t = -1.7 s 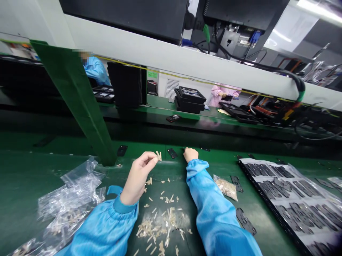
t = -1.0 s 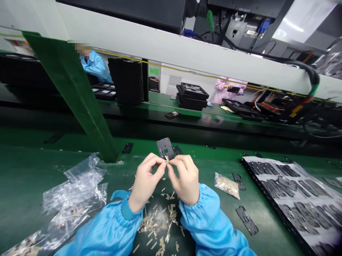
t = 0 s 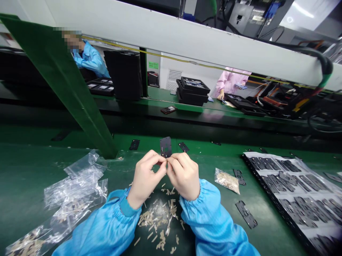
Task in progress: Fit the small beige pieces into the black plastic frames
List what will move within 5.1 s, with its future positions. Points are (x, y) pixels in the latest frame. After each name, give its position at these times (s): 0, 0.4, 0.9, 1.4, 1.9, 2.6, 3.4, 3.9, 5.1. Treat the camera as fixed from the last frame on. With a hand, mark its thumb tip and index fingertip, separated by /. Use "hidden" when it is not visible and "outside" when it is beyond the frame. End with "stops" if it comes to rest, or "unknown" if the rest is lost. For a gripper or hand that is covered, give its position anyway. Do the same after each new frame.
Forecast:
black plastic frame: (166, 146) (166, 147) (165, 147) (168, 147) (171, 149) (173, 153) (168, 152) stops
left hand: (164, 162)/(167, 166) (164, 162)/(166, 167) (163, 163)/(165, 168) (161, 162)/(164, 167) (161, 164)/(165, 168) (164, 165)/(162, 174) (163, 169)/(167, 171) (163, 169)/(167, 172) (160, 166)/(162, 173)
right hand: (169, 162)/(166, 162) (169, 162)/(166, 163) (168, 163)/(165, 164) (174, 164)/(173, 171) (174, 163)/(170, 167) (173, 168)/(168, 171) (179, 161)/(181, 166) (178, 163)/(178, 169) (177, 166)/(179, 170)

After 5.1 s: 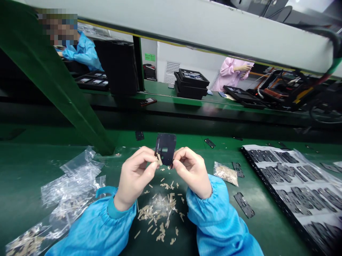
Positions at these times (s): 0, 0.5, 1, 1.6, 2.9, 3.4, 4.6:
black plastic frame: (165, 149) (168, 151) (171, 153) (169, 153) (166, 155) (196, 143) (214, 145)
black plastic frame: hidden hidden hidden (184, 143) (184, 143) (184, 143) (161, 141)
bunch of small beige pieces: (159, 160) (158, 161) (160, 163) (163, 164) (163, 169) (149, 149) (161, 150)
left hand: (156, 162)/(158, 169) (156, 162)/(157, 169) (159, 163)/(158, 171) (164, 163)/(160, 171) (161, 171)/(164, 177) (147, 152)/(149, 157) (161, 151)/(162, 157)
right hand: (174, 162)/(176, 166) (171, 166)/(177, 169) (173, 167)/(176, 171) (176, 163)/(176, 168) (174, 169)/(180, 179) (195, 143)/(197, 145) (168, 150)/(169, 151)

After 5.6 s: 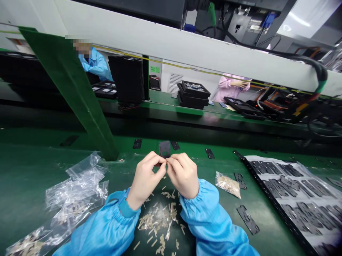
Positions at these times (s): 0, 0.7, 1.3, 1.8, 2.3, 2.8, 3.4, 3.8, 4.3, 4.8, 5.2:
left hand: (164, 163)/(166, 168) (163, 163)/(165, 169) (161, 163)/(164, 169) (163, 166)/(166, 171) (161, 164)/(164, 170) (162, 165)/(165, 170) (159, 164)/(162, 169) (161, 165)/(163, 171) (160, 163)/(160, 172) (162, 163)/(161, 172) (163, 167)/(167, 170)
right hand: (169, 163)/(166, 162) (168, 163)/(165, 163) (176, 163)/(172, 167) (171, 165)/(170, 167) (176, 162)/(175, 171) (172, 166)/(170, 167) (175, 165)/(171, 168) (167, 169)/(167, 169) (173, 171)/(171, 172) (176, 167)/(174, 169) (177, 162)/(179, 165)

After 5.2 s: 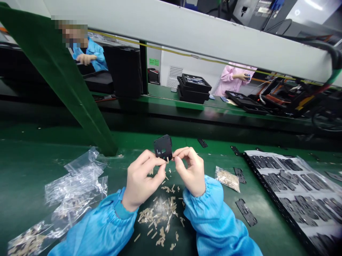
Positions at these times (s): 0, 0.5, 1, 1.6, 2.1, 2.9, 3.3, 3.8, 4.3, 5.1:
black plastic frame: (164, 148) (166, 151) (168, 153) (167, 153) (164, 151) (167, 153) (169, 157) (171, 157) (170, 156) (167, 157)
bunch of small beige pieces: (167, 160) (169, 164) (168, 164) (167, 164) (164, 162) (162, 163) (162, 165) (165, 166) (167, 165) (167, 171)
left hand: (162, 163)/(166, 166) (165, 166)/(168, 169) (163, 166)/(167, 170) (163, 167)/(166, 171) (160, 165)/(163, 170) (159, 165)/(160, 172) (160, 167)/(160, 173) (165, 166)/(163, 174) (167, 164)/(164, 173) (164, 174)/(167, 179)
right hand: (177, 158)/(178, 161) (177, 160)/(178, 164) (175, 159)/(178, 164) (175, 161)/(178, 165) (176, 162)/(177, 165) (174, 168)/(178, 172) (172, 172)/(178, 173) (176, 170)/(178, 174) (177, 166)/(174, 167) (177, 167)/(179, 176)

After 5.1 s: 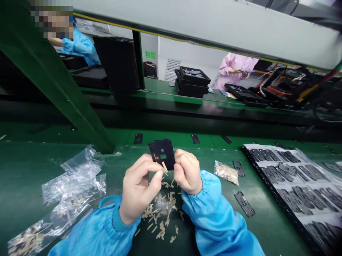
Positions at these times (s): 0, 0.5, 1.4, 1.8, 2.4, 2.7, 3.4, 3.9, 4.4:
black plastic frame: (162, 154) (179, 139) (183, 141) stops
black plastic frame: (196, 139) (196, 139) (158, 140) (159, 141) (159, 142) (158, 143) (160, 143) stops
bunch of small beige pieces: (164, 168) (154, 146) (162, 152) (163, 154) (163, 155) (162, 156) (163, 156) (164, 156) (162, 159)
left hand: (161, 172)/(163, 177) (153, 148)/(154, 153) (161, 153)/(162, 160) (160, 156)/(164, 159) (160, 157)/(162, 162) (159, 156)/(161, 163) (160, 157)/(162, 163) (160, 158)/(162, 164) (156, 160)/(161, 164)
right hand: (174, 164)/(176, 173) (181, 138)/(184, 140) (166, 155)/(165, 155) (165, 156)/(163, 155) (166, 156)/(162, 157) (165, 156)/(161, 157) (166, 156)/(163, 158) (167, 156)/(163, 159) (168, 162)/(162, 162)

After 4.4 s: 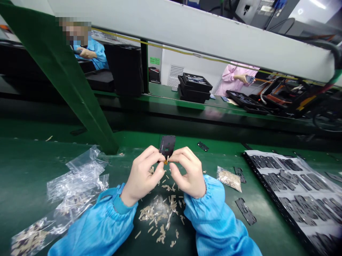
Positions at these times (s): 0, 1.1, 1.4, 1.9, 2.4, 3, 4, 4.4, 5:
black plastic frame: (167, 146) (171, 150) (163, 144) (165, 148) (166, 151) (166, 152) (167, 151) (165, 153) (169, 155)
left hand: (161, 161)/(165, 165) (164, 160)/(163, 169) (162, 158)/(168, 157) (164, 164)/(171, 163) (163, 165)/(171, 165) (162, 166)/(171, 167) (162, 162)/(168, 165) (163, 161)/(163, 168) (167, 164)/(164, 168)
right hand: (172, 164)/(167, 164) (172, 164)/(169, 167) (180, 155)/(179, 159) (178, 159)/(179, 163) (177, 160)/(178, 165) (177, 160)/(178, 165) (178, 163)/(180, 167) (176, 166)/(180, 169) (175, 168)/(177, 175)

